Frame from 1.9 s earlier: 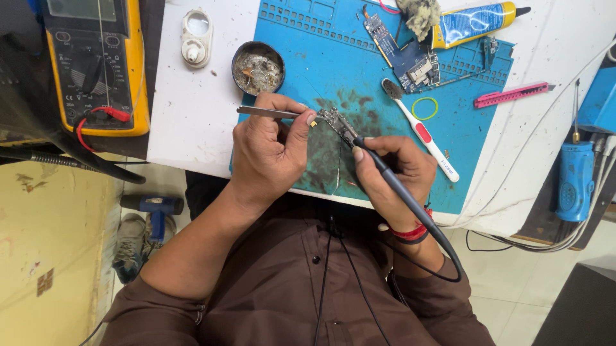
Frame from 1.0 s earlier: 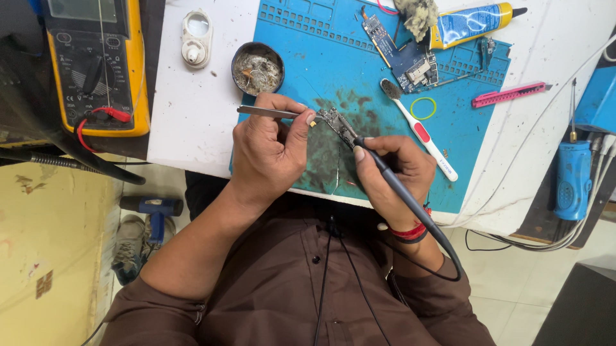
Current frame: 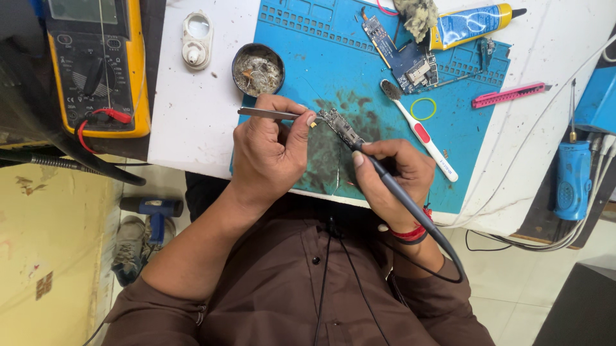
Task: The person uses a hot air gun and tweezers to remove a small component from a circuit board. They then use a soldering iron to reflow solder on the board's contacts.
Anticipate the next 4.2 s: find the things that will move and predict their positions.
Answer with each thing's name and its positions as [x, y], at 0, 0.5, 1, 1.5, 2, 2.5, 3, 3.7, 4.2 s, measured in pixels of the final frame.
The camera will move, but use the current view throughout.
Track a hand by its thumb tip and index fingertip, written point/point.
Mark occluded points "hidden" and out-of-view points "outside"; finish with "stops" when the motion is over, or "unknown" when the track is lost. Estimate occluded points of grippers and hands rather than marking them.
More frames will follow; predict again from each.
metal tweezers: [277, 114] [276, 115] [277, 115] [277, 116] [278, 116] [271, 116] [263, 114] [276, 115] [279, 123]
soldering iron: [386, 178] [387, 176] [385, 179] [386, 177] [385, 177] [366, 170] [360, 156] [369, 176] [404, 179]
small narrow circuit board: [341, 127] [341, 127] [341, 127] [341, 127] [341, 127] [337, 127] [338, 118] [345, 116] [348, 112]
right hand: [361, 154]/[368, 149] [361, 153]/[368, 148] [359, 154]/[366, 149] [359, 153]/[367, 148] [360, 154]/[367, 147] [351, 144]/[351, 118] [374, 135]/[355, 112] [357, 145]/[368, 131] [379, 147]/[386, 138]

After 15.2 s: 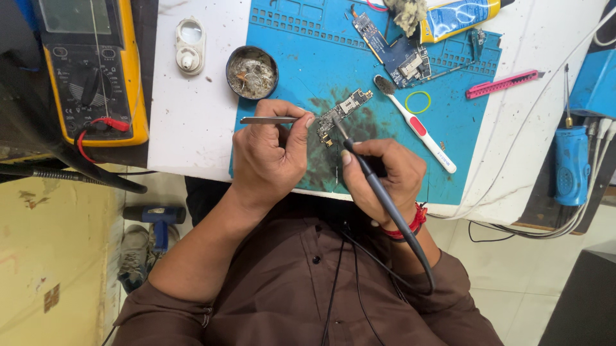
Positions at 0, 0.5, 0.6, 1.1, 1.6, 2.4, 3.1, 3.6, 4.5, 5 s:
metal tweezers: [278, 120] [278, 120] [278, 120] [278, 120] [277, 121] [278, 120] [277, 118] [254, 118] [291, 128] [292, 128]
soldering iron: [372, 182] [372, 181] [371, 183] [369, 184] [368, 183] [368, 183] [357, 158] [336, 156] [388, 191] [385, 190]
small narrow circuit board: [342, 110] [342, 110] [342, 110] [342, 110] [342, 110] [342, 110] [334, 123] [327, 115] [336, 122] [336, 122]
left hand: [309, 116]/[298, 116] [310, 116]/[298, 116] [310, 116]/[298, 116] [309, 117]/[298, 116] [309, 117]/[299, 116] [309, 115]/[298, 115] [302, 116]/[297, 120] [282, 111]/[278, 92] [324, 124]/[324, 118] [323, 123]/[323, 116]
right hand: [349, 153]/[359, 147] [348, 151]/[360, 147] [346, 154]/[357, 149] [345, 154]/[356, 147] [344, 153]/[355, 146] [344, 155]/[355, 147] [348, 122]/[357, 96] [333, 135]/[338, 112] [361, 164]/[374, 156] [359, 163]/[370, 156]

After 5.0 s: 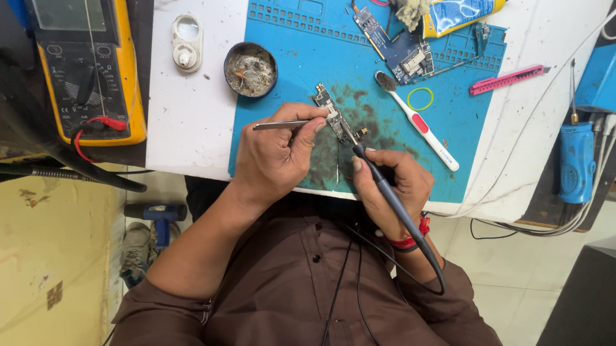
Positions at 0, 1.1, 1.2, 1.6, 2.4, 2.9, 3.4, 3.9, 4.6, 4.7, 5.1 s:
metal tweezers: [290, 124] [290, 124] [290, 123] [289, 123] [288, 122] [243, 117] [245, 113] [263, 107] [182, 102] [182, 106] [195, 105]
soldering iron: [385, 187] [380, 190] [380, 190] [380, 190] [382, 196] [341, 163] [360, 157] [373, 145] [396, 188] [392, 186] [386, 181]
small narrow circuit board: [334, 118] [334, 118] [334, 118] [334, 118] [334, 118] [310, 118] [321, 119] [326, 123] stops
left hand: [321, 119]/[321, 112] [321, 118]/[322, 112] [321, 118]/[322, 112] [321, 118]/[321, 112] [319, 117]/[319, 111] [270, 111]/[270, 99] [274, 102]/[275, 92] [294, 102]/[289, 100] [208, 85]/[205, 70] [213, 84]/[213, 76] [226, 82]/[226, 78]
right hand: [358, 160]/[370, 153] [356, 161]/[368, 154] [356, 162]/[367, 155] [357, 163]/[368, 156] [359, 166]/[368, 156] [334, 133]/[327, 113] [350, 127]/[349, 107] [352, 112]/[374, 91] [373, 162]/[375, 138] [368, 160]/[371, 140] [359, 156]/[366, 138]

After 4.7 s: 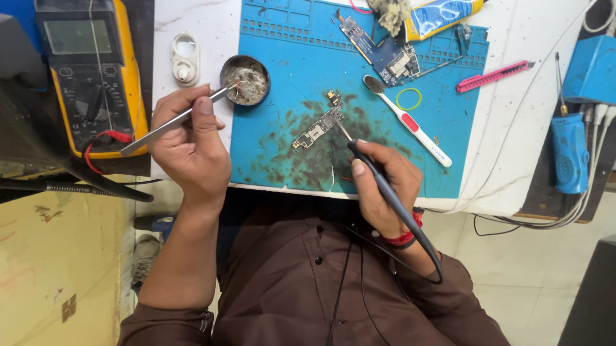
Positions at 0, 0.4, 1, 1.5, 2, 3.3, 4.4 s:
metal tweezers: [179, 118] [191, 117] [192, 116] [273, 138] [287, 137] [279, 131] [276, 130]
soldering iron: [384, 186] [378, 181] [376, 181] [380, 177] [380, 178] [374, 179] [374, 178]
left hand: [208, 96]/[208, 89] [219, 94]/[219, 90] [221, 93]/[222, 93] [299, 126]/[300, 119] [314, 126]/[314, 117] [303, 120]/[304, 116] [301, 120]/[302, 114]
right hand: [360, 162]/[361, 143] [351, 159]/[357, 140] [348, 160]/[355, 141] [354, 155]/[363, 140] [353, 154]/[362, 146] [346, 154]/[357, 146] [346, 155]/[356, 146]

